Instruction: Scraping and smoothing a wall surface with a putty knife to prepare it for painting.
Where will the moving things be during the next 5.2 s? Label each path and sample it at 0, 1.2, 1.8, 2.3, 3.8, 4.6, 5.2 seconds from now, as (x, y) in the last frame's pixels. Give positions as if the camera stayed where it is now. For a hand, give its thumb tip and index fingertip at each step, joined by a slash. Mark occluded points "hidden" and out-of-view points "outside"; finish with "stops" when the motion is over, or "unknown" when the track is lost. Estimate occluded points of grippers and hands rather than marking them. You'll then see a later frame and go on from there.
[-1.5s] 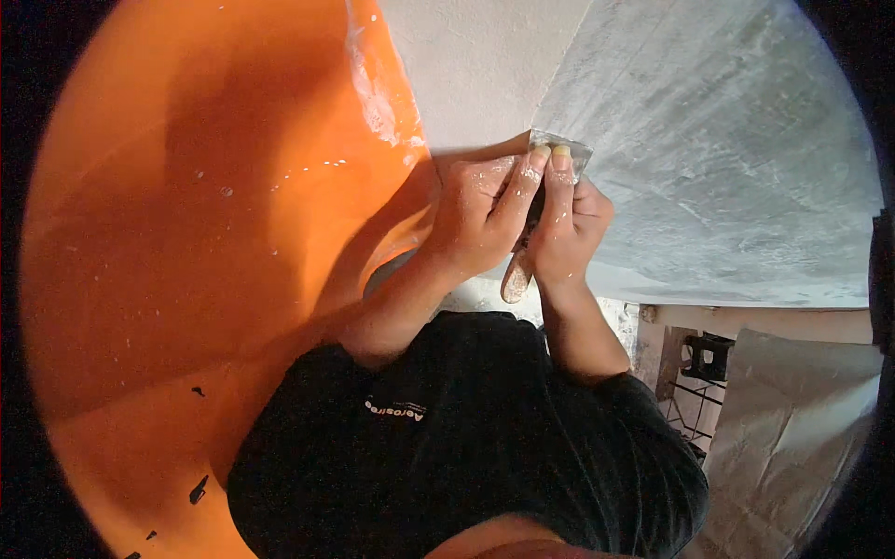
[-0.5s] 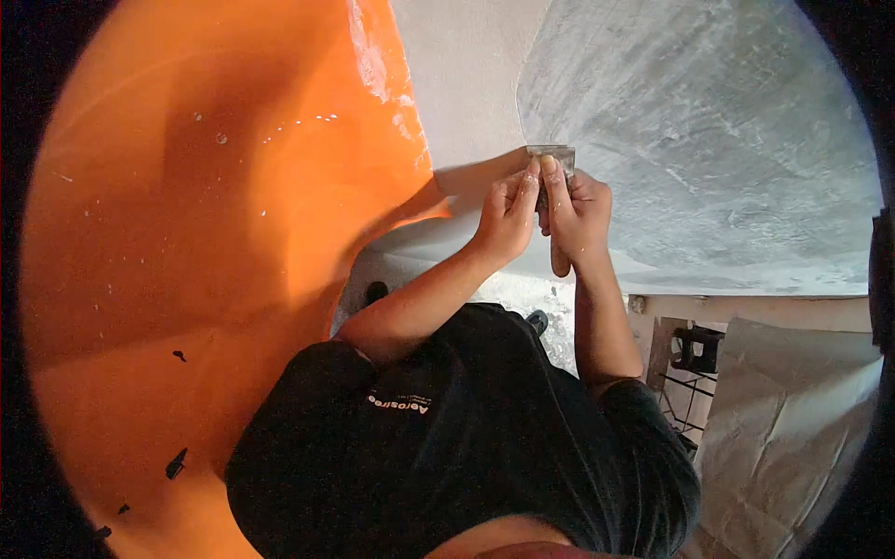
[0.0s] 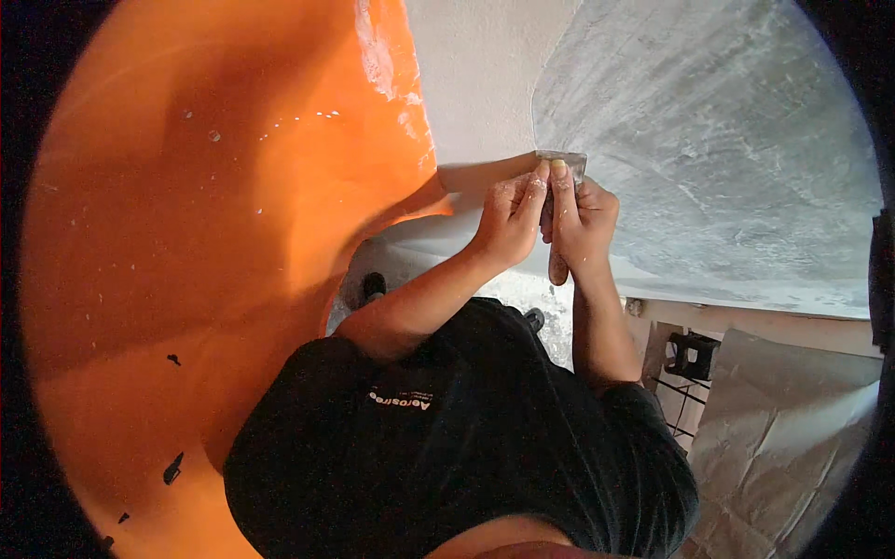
metal putty knife with wooden handle: (558, 207) (541, 191) (544, 180) (544, 172) (428, 246) (481, 231) (556, 211)
large orange sheet: (203, 224) (203, 224) (203, 224) (203, 224) (163, 479) (144, 480) (210, 234)
left hand: (540, 171)/(552, 201) (532, 148)/(543, 164) (538, 138)/(551, 145) (542, 125)/(552, 131) (125, 373)/(123, 411) (130, 412)/(133, 428) (450, 199)/(456, 195)
right hand: (555, 166)/(545, 199) (551, 145)/(530, 185) (561, 131)/(530, 167) (567, 123)/(535, 154) (397, 235)/(412, 256) (466, 213)/(453, 230) (553, 188)/(548, 188)

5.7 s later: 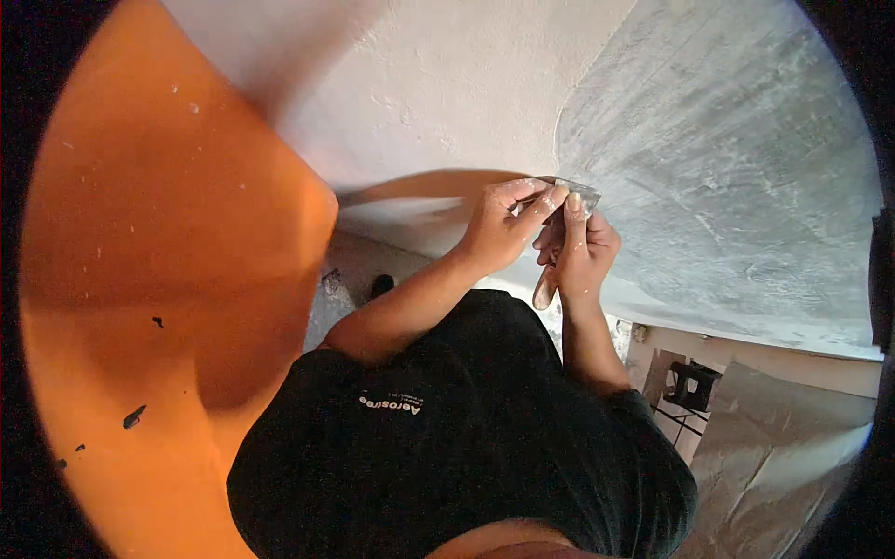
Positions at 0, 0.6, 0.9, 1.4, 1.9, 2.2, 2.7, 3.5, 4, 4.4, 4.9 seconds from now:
metal putty knife with wooden handle: (562, 235) (546, 244) (546, 242) (534, 245) (535, 250) (523, 244) (520, 246) (520, 244) (525, 241) (526, 239) (540, 230)
left hand: (557, 197)/(562, 197) (526, 203)/(565, 224) (542, 210)/(570, 226) (524, 214)/(540, 230) (528, 228)/(555, 234) (520, 220)/(539, 244) (514, 215)/(529, 241) (515, 209)/(527, 231) (522, 203)/(529, 227) (523, 200)/(530, 223) (539, 190)/(551, 212)
right hand: (572, 201)/(554, 212) (562, 223)/(533, 238) (554, 219)/(533, 230) (545, 221)/(521, 238) (544, 233)/(520, 245) (531, 226)/(506, 241) (523, 224)/(502, 239) (525, 218)/(503, 239) (529, 213)/(505, 239) (531, 211)/(505, 232) (545, 203)/(519, 229)

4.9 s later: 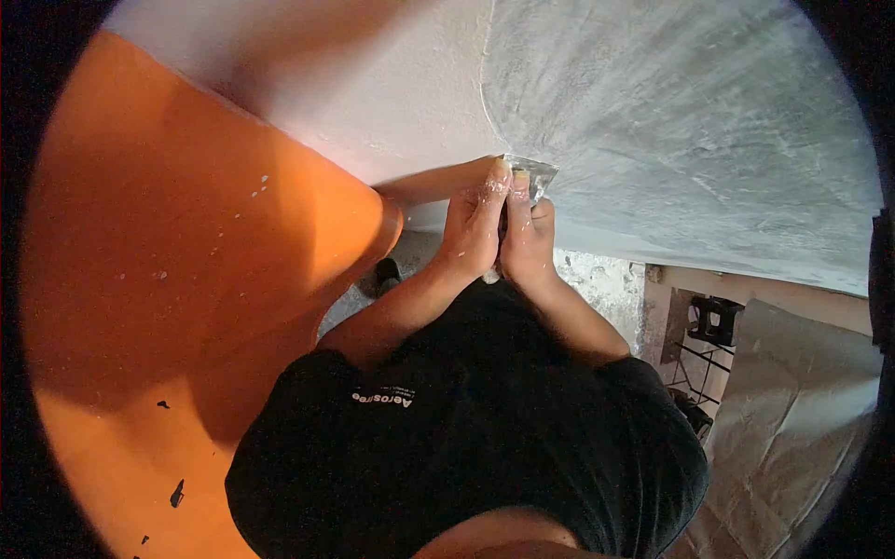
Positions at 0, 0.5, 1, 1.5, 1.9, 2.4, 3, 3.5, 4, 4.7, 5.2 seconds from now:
metal putty knife with wooden handle: (512, 212) (520, 216) (554, 263) (523, 223) (537, 210) (547, 198) (546, 196) (547, 201) (546, 195) (578, 249) (549, 202)
left hand: (500, 169)/(521, 189) (510, 180)/(529, 192) (446, 257)/(430, 255) (483, 213)/(473, 221) (482, 227)/(486, 210) (519, 177)/(532, 179) (520, 169)/(523, 163) (519, 167)/(521, 162) (515, 162)/(518, 156) (502, 225)/(498, 220) (493, 201)/(492, 212)
right hand: (512, 180)/(490, 213) (520, 186)/(497, 211) (533, 256)/(555, 251) (514, 212)/(502, 215) (524, 194)/(514, 203) (537, 173)/(531, 201) (534, 178)/(525, 194) (534, 178)/(522, 186) (527, 168)/(514, 182) (573, 232)/(559, 243) (532, 191)/(532, 206)

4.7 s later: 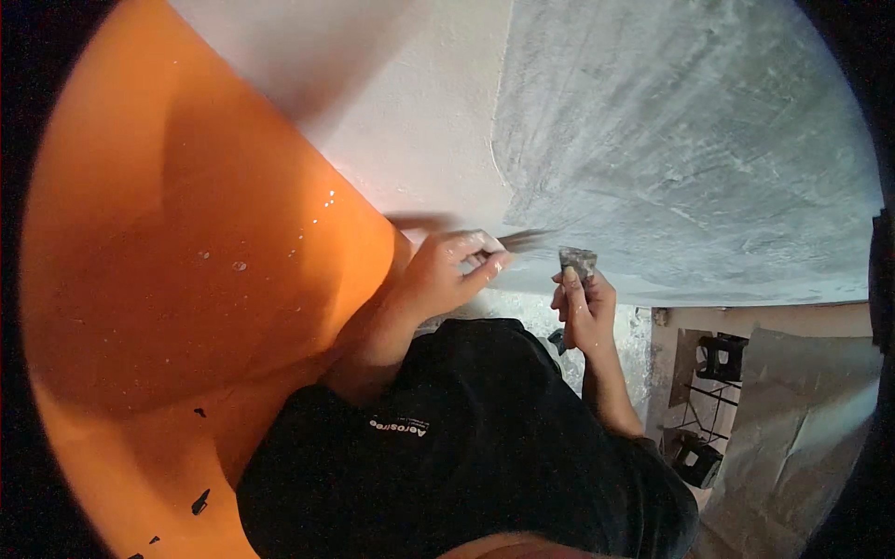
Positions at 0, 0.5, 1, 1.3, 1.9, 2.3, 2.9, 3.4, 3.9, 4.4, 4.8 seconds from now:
metal putty knife with wooden handle: (575, 285) (546, 241) (547, 253) (550, 245) (543, 243) (536, 240) (525, 228) (517, 222) (519, 220) (527, 289) (568, 304)
left hand: (505, 263)/(501, 259) (497, 241)/(496, 252) (529, 250)/(529, 234) (526, 230)/(534, 229) (522, 215)/(522, 219) (518, 212)/(518, 214) (506, 197)/(507, 198) (502, 185)/(504, 181) (507, 194)/(505, 189) (492, 242)/(447, 181) (495, 295)/(520, 252)
right hand: (570, 269)/(558, 280) (531, 232)/(531, 246) (540, 230)/(531, 250) (545, 223)/(539, 246) (536, 217)/(525, 240) (533, 212)/(519, 240) (524, 197)/(505, 225) (526, 186)/(495, 202) (534, 195)/(508, 220) (536, 268)/(512, 283) (584, 294)/(549, 293)

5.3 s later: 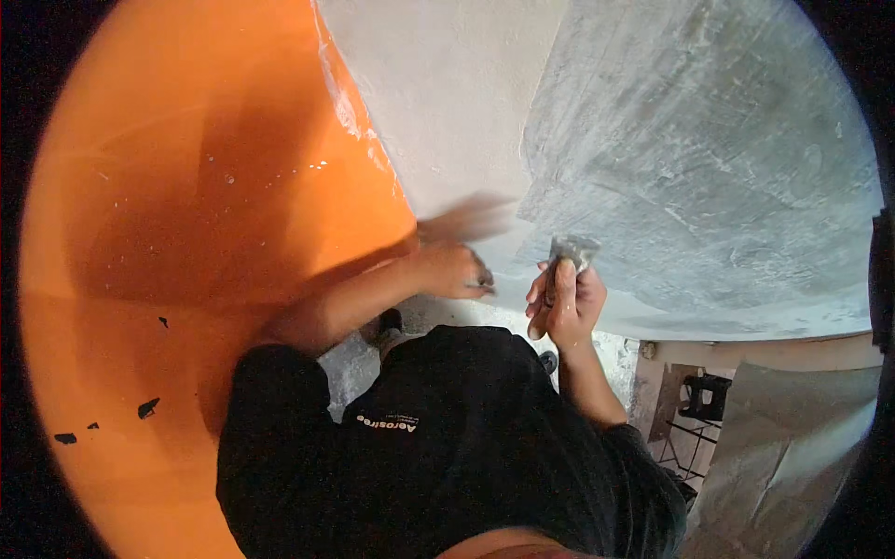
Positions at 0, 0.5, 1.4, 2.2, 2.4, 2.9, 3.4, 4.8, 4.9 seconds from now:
metal putty knife with wooden handle: (558, 279) (539, 251) (560, 229) (554, 217) (553, 215) (548, 205) (555, 210) (554, 223) (556, 222)
left hand: (485, 293)/(503, 269) (524, 222)/(527, 218) (564, 321)/(557, 233) (585, 316)/(559, 204) (584, 307)/(554, 197) (582, 299)/(558, 188) (591, 302)/(563, 189) (592, 311)/(563, 204) (592, 310)/(563, 203)
right hand: (570, 259)/(546, 263) (536, 230)/(523, 244) (552, 222)/(558, 242) (540, 224)/(542, 227) (537, 220)/(538, 221) (534, 207)/(534, 207) (544, 210)/(548, 215) (546, 224)/(545, 224) (544, 222)/(543, 220)

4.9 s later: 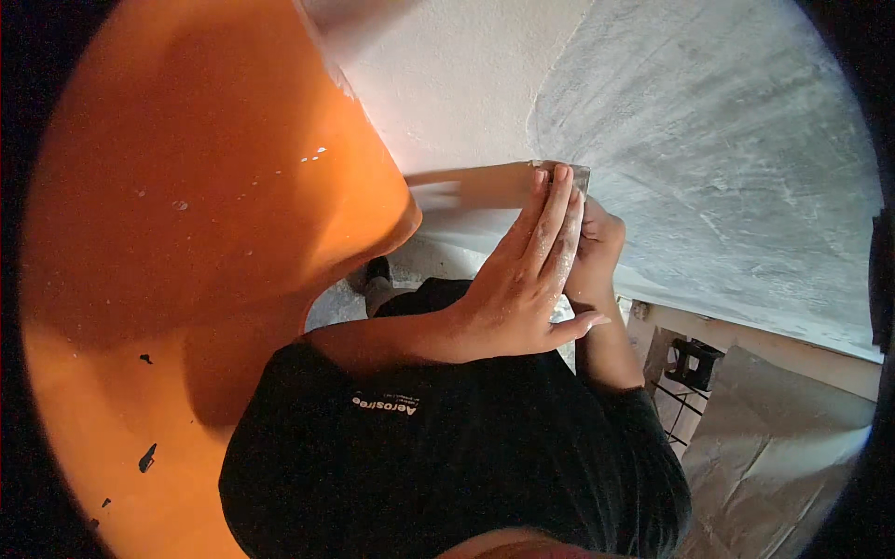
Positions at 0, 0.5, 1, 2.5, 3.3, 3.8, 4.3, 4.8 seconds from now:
metal putty knife with wooden handle: (566, 208) (558, 200) (552, 188) (543, 243) (540, 198) (534, 195) (536, 184) (563, 247)
left hand: (600, 316)/(580, 193) (596, 312)/(573, 188) (586, 308)/(563, 178) (491, 237)/(477, 236) (530, 244)/(524, 165) (531, 251)/(519, 163) (534, 246)/(523, 155) (506, 208)/(454, 96)
right hand: (552, 205)/(549, 200) (542, 202)/(534, 192) (530, 191)/(524, 172) (546, 226)/(532, 224) (537, 172)/(527, 181) (537, 170)/(520, 171) (539, 161)/(523, 162) (585, 229)/(559, 236)

